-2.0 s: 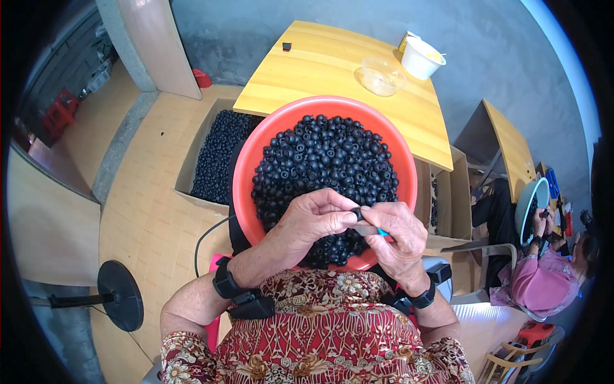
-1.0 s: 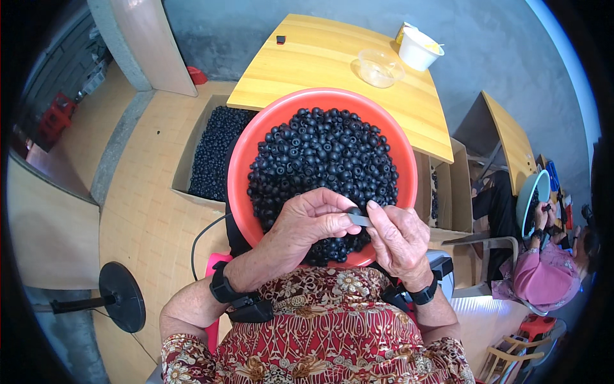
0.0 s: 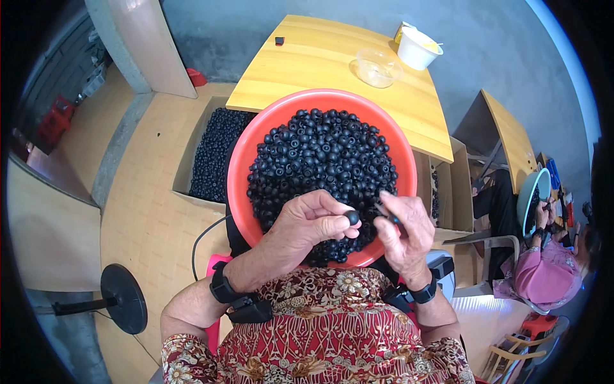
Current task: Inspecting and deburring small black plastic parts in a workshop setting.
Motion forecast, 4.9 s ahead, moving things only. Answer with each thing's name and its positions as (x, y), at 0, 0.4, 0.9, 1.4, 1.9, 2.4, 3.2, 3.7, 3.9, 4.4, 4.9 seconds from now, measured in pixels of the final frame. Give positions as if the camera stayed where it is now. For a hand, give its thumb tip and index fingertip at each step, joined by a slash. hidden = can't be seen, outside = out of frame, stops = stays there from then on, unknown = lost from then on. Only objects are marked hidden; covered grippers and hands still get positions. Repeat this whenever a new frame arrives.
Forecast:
small knife with blue handle: (388, 214) (363, 237) (362, 242) (368, 243) (366, 228) (369, 202) (365, 243) (375, 223) (377, 220) (379, 217) (375, 220)
black plastic bead: (351, 217) (352, 218) (352, 217) (352, 217) (353, 219) (355, 231) (345, 212) hidden hidden hidden hidden
left hand: (345, 222)/(345, 215) (344, 224)/(345, 216) (344, 222)/(345, 215) (345, 222)/(348, 214) (344, 226)/(347, 217) (347, 231)/(349, 223) (336, 212)/(338, 204) (190, 134)/(182, 122) (233, 144)/(230, 129) (298, 189)/(301, 177) (342, 207)/(347, 194)
right hand: (374, 218)/(383, 194) (360, 234)/(358, 212) (361, 239)/(357, 214) (360, 241)/(364, 216) (362, 232)/(366, 205) (368, 211)/(374, 189) (360, 237)/(361, 218) (370, 219)/(372, 206) (371, 217)/(373, 205) (376, 214)/(377, 203) (373, 225)/(375, 203)

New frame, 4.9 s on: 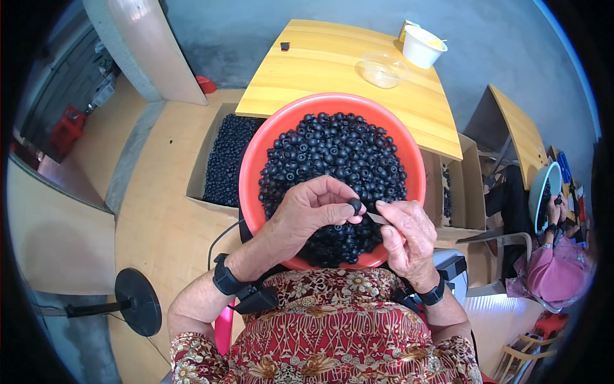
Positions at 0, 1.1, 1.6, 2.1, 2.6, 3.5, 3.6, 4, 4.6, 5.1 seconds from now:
small knife with blue handle: (383, 221) (372, 233) (377, 223) (374, 221) (385, 231) (371, 240) (374, 242) (389, 217) (388, 212) (382, 211)
black plastic bead: (354, 205) (366, 212) (367, 213) (365, 214) (367, 218) (363, 215) (359, 210) hidden hidden hidden
left hand: (350, 209)/(354, 195) (360, 220)/(365, 204) (360, 218)/(363, 208) (358, 222)/(358, 216) (358, 222)/(359, 214) (358, 219)/(358, 211) (350, 211)/(350, 203) (212, 132)/(208, 122) (313, 189)/(324, 181) (323, 195)/(331, 183)
right hand: (380, 225)/(382, 204) (376, 238)/(374, 214) (379, 229)/(378, 205) (381, 221)/(379, 200) (378, 228)/(381, 205) (374, 236)/(370, 219) (375, 234)/(372, 219) (386, 216)/(388, 203) (388, 213)/(387, 201) (383, 211)/(381, 199)

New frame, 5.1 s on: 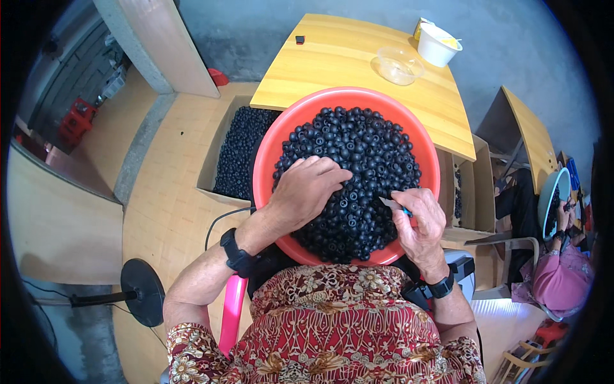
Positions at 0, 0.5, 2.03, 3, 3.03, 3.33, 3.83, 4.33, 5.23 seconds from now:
small knife with blue handle: (397, 207) (404, 203) (400, 231) (396, 210) (395, 210) (420, 205) (398, 232) (409, 217) (394, 235)
black plastic bead: hidden (366, 189) (389, 203) (387, 202) (387, 202) (386, 203) (388, 208) stops
left hand: (338, 190)/(347, 178) (365, 193)/(363, 184) (383, 207)/(390, 195) (380, 214)/(379, 202) (380, 214)/(379, 202) (379, 211)/(381, 201) (381, 214)/(383, 206) (380, 217)/(379, 208) (378, 216)/(383, 204)
right hand: (398, 208)/(397, 196) (398, 206)/(401, 193) (392, 231)/(400, 207) (394, 216)/(402, 191) (393, 215)/(402, 191) (401, 207)/(415, 181) (392, 225)/(395, 207) (392, 218)/(398, 198) (393, 229)/(391, 212)

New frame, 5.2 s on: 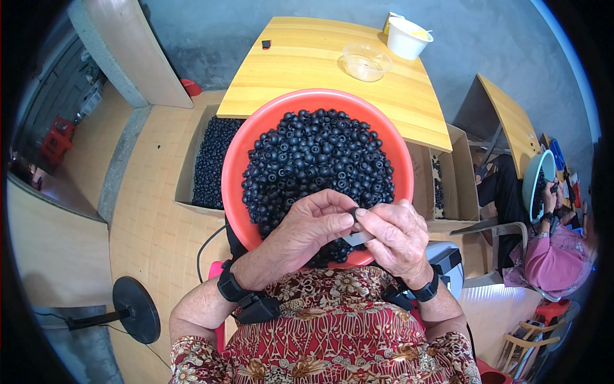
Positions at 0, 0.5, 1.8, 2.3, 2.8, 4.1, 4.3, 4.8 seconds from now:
small knife with blue handle: (366, 237) (359, 238) (387, 190) (360, 234) (365, 216) (366, 199) (360, 206) (367, 222)
black plastic bead: (354, 214) (353, 211) (353, 218) (353, 215) (334, 187) hidden hidden hidden
black plastic bead: hidden hidden hidden hidden hidden hidden (323, 201) (353, 209)
left hand: (346, 220)/(352, 207) (343, 213)/(351, 206) (344, 219)/(345, 214) (341, 213)/(348, 211) (324, 190)/(326, 182) (289, 191)/(292, 176) (317, 209)/(323, 191) (347, 220)/(349, 202)
right hand: (365, 231)/(359, 215) (357, 237)/(356, 214) (382, 197)/(387, 176) (361, 231)/(358, 211) (361, 219)/(361, 200) (369, 206)/(368, 193) (362, 214)/(361, 200) (361, 223)/(361, 206)

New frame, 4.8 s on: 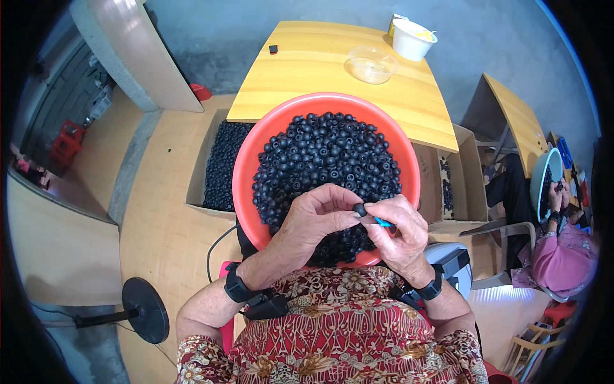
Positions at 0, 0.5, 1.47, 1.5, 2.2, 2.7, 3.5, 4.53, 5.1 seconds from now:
small knife with blue handle: (374, 221) (370, 230) (363, 231) (363, 230) (360, 217) (361, 210) (362, 215) (360, 213) (380, 186)
black plastic bead: (360, 208) (356, 208) (354, 208) (353, 208) (353, 208) (351, 208) stops
left hand: (355, 219)/(357, 201) (350, 216)/(351, 202) (346, 213)/(351, 201) (346, 213)/(350, 200) (347, 217)/(351, 203) (347, 215)/(348, 206) (344, 213)/(346, 202) (342, 211)/(344, 205) (340, 211)/(343, 207)
right hand: (368, 222)/(367, 205) (367, 231)/(365, 210) (362, 233)/(360, 210) (362, 233)/(360, 209) (363, 226)/(361, 203) (365, 219)/(363, 198) (366, 223)/(362, 203) (364, 221)/(362, 202) (378, 199)/(383, 179)

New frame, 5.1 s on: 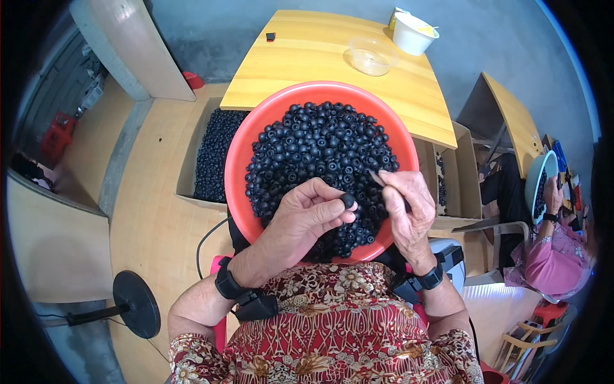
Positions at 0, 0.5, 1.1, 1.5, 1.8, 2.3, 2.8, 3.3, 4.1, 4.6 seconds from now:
small knife with blue handle: (380, 180) (362, 222) (380, 215) (387, 201) (388, 200) (384, 212) (372, 229) (367, 228) (363, 228) (365, 219)
black plastic bead: (347, 201) (352, 205) (253, 130) hidden hidden hidden hidden hidden hidden hidden
black plastic bead: hidden hidden hidden hidden hidden (340, 210) (356, 213) stops
left hand: (340, 206)/(342, 202) (342, 206)/(343, 205) (243, 142)/(246, 122) (197, 137)/(190, 122) (315, 199)/(314, 180) (339, 218)/(342, 200) (352, 220)/(353, 206) (349, 215)/(355, 205) (345, 213)/(349, 202) (348, 219)/(349, 209)
right hand: (378, 194)/(383, 173) (360, 222)/(358, 199) (375, 210)/(374, 201) (382, 199)/(384, 190) (384, 201)/(385, 191) (373, 215)/(375, 196) (366, 228)/(363, 211) (364, 228)/(363, 209) (362, 233)/(366, 212) (364, 227)/(369, 206)

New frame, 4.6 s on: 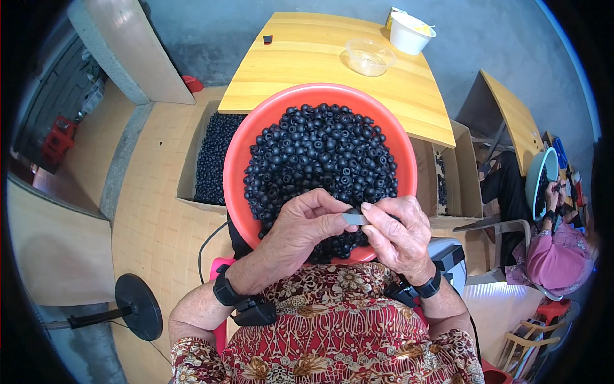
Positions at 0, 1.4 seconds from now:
small knife with blue handle: (362, 220) (367, 233)
black plastic bead: (353, 212) (340, 201)
left hand: (345, 220)/(345, 210) (328, 203)/(328, 196)

